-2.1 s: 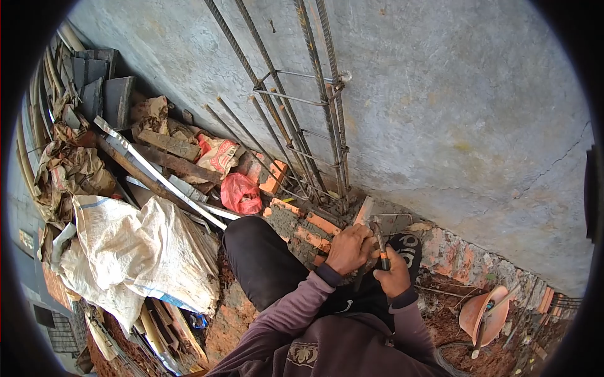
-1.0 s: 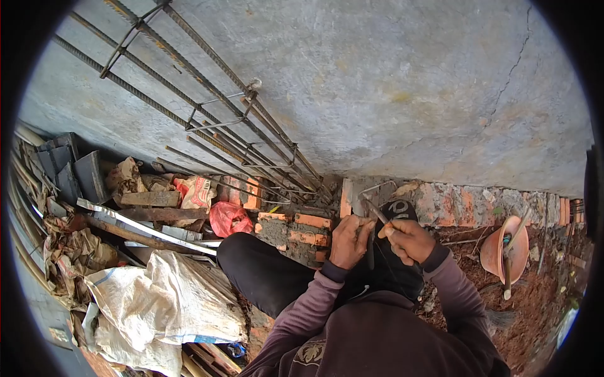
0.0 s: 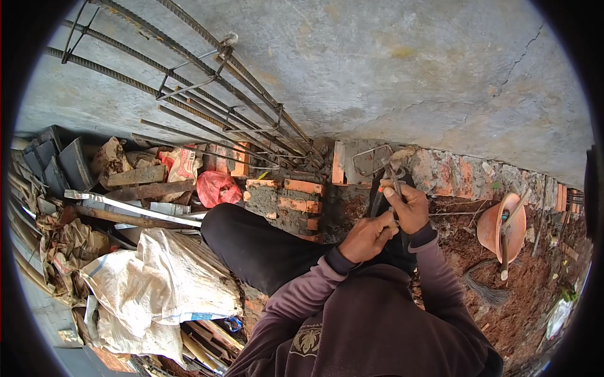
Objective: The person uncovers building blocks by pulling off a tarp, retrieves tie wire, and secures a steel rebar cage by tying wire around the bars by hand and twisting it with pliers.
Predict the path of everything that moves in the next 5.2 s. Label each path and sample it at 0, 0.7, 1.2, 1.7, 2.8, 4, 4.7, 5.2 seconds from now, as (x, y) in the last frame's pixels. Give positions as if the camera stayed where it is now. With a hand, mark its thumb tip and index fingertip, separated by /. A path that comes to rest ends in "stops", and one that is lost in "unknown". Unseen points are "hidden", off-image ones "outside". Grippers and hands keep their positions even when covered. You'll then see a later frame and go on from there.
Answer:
pliers with orange and black handles: (392, 182) (476, 167) (421, 157) (440, 182) stops
length of thin tie wire: (396, 228) (364, 235) (315, 254) (339, 233) (322, 184) (316, 157) (280, 125) (274, 127)
left hand: (392, 231)/(391, 229) (359, 218)/(358, 217) (289, 230)/(285, 227) (315, 203)/(317, 199) (314, 175)/(314, 173) (285, 153)/(296, 145) (266, 131)/(268, 121) (254, 133)/(262, 131)
right hand: (388, 190)/(384, 186) (478, 149)/(476, 150) (418, 160)/(425, 149) (322, 192)/(311, 184) (335, 185)/(329, 179) (331, 163)/(325, 161) (312, 126)/(300, 116) (292, 123)/(284, 119)

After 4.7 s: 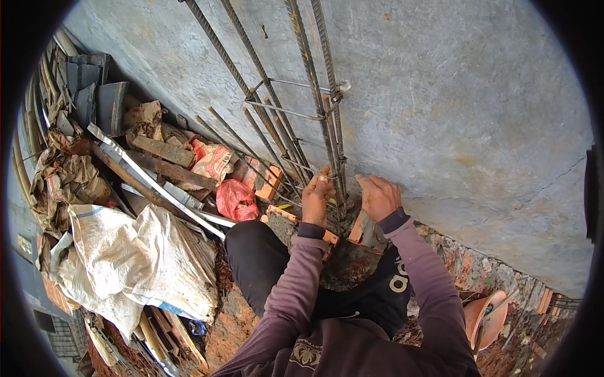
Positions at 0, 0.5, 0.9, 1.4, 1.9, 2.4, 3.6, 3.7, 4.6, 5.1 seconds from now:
left hand: (323, 175)/(326, 167) (313, 174)/(320, 174) (321, 180)/(322, 177) (328, 188)/(329, 179) (332, 190)/(328, 171) (337, 192)/(330, 172) (329, 175)/(334, 173) (329, 175)/(336, 174) (324, 168)/(329, 176) (325, 164)/(332, 166)
right hand: (366, 189)/(360, 177) (350, 179)/(345, 173) (346, 180)/(342, 176) (345, 186)/(342, 178) (348, 181)/(343, 173) (355, 189)/(347, 180) (345, 191)/(343, 178) (334, 189)/(330, 172) (343, 167)/(338, 158) (338, 157)/(330, 151)

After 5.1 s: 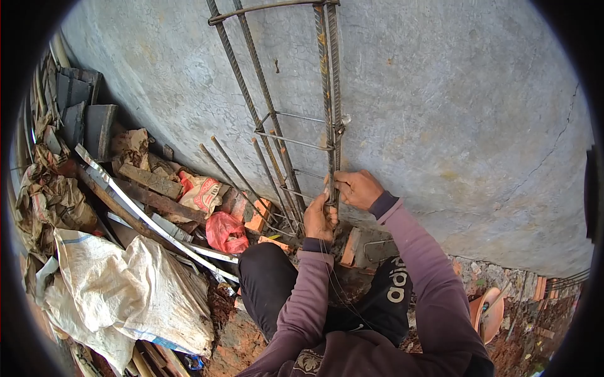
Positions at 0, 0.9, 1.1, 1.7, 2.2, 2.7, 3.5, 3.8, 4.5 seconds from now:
length of thin tie wire: (331, 203) (339, 205) (346, 209) (347, 230) (336, 212) (336, 212) (339, 211) (343, 203) (345, 203)
left hand: (323, 191)/(329, 193) (324, 197)/(330, 202) (328, 203)/(331, 200) (336, 213)/(338, 209) (337, 214)/(337, 209) (338, 223)/(339, 212) (352, 229)/(351, 221) (346, 186)/(326, 186) (340, 182)/(328, 188)
right hand: (337, 183)/(329, 178) (359, 192)/(353, 194) (363, 201)/(363, 212) (382, 249)/(371, 253) (346, 215)/(344, 209) (337, 212)/(339, 210) (338, 208)/(341, 205) (340, 205)/(335, 211) (345, 202)/(337, 208)

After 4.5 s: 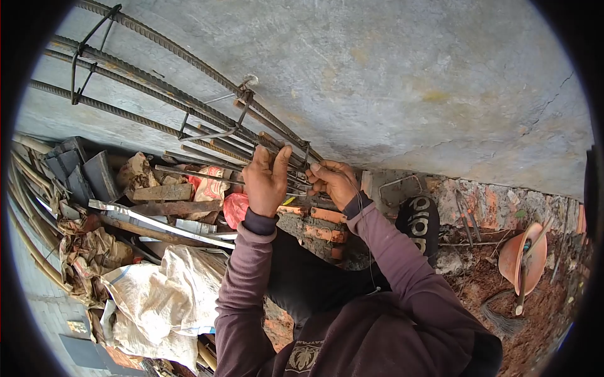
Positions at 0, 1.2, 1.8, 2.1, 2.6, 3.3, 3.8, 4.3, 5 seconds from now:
pliers with orange and black handles: (465, 215) (465, 211) (383, 175) (356, 172) (352, 170) (350, 173) (351, 187) (313, 214) (310, 213)
length of thin tie wire: (306, 170) (352, 201) (352, 201) (352, 201) (346, 190) (348, 197) (366, 213) (348, 219) (344, 217)
left hand: (287, 148)/(278, 159) (293, 159)/(292, 148) (294, 159)/(294, 150) (292, 160)/(291, 147) (292, 160)/(293, 145) (293, 161)/(293, 147) (295, 159)/(294, 148) (294, 162)/(290, 151) (291, 185)/(287, 177)
right hand: (315, 163)/(309, 171) (467, 234)/(476, 217) (396, 192)/(394, 178) (368, 184)/(362, 168) (368, 190)/(360, 168) (366, 189)/(372, 182) (366, 204)/(361, 212) (307, 233)/(299, 240) (298, 233)/(295, 239)

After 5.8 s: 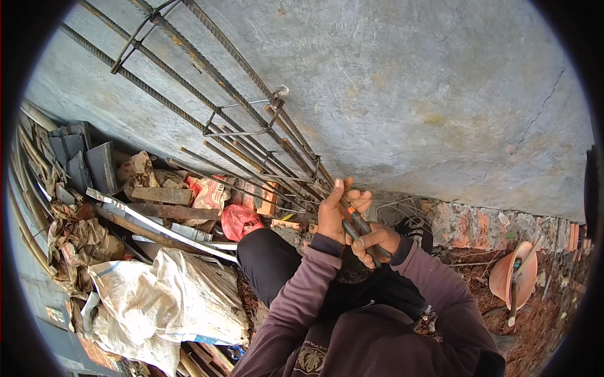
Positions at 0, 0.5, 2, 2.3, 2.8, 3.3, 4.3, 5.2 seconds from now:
pliers with orange and black handles: (351, 215) (344, 207) (354, 197) (348, 201) (349, 200) (360, 232) (187, 267) (328, 248)
length of thin tie wire: (377, 205) (371, 205) hidden (366, 204) hidden hidden (280, 266) (314, 245)
left hand: (336, 182)/(352, 185) (336, 185)/(352, 186) (336, 169)/(349, 170) (332, 175)/(348, 168) (337, 175)/(343, 175) (340, 206)/(360, 212) (120, 262)/(152, 272) (324, 249)/(316, 240)
right hand: (357, 242)/(352, 241) (358, 243)/(363, 245) (371, 218)/(378, 208) (362, 227)/(370, 224) (364, 223)/(367, 219) (364, 262)/(367, 242) (307, 267)/(298, 266) (332, 274)/(325, 244)

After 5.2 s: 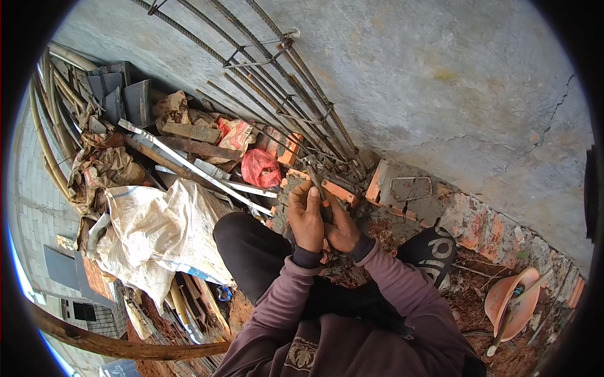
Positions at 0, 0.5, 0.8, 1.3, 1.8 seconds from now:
pliers with orange and black handles: (320, 192) (325, 202) (333, 203) (382, 180) (424, 194)
length of thin tie wire: (308, 186) (310, 198) (307, 188) (284, 187) (188, 126)
left hand: (312, 189)/(310, 180) (319, 199)/(317, 198) (315, 202)/(312, 204) (294, 194)/(293, 195) (199, 146)/(211, 134)
right hand: (318, 220)/(319, 187) (325, 229)/(323, 198) (342, 224)/(333, 209) (389, 203)/(381, 188) (429, 201)/(429, 186)

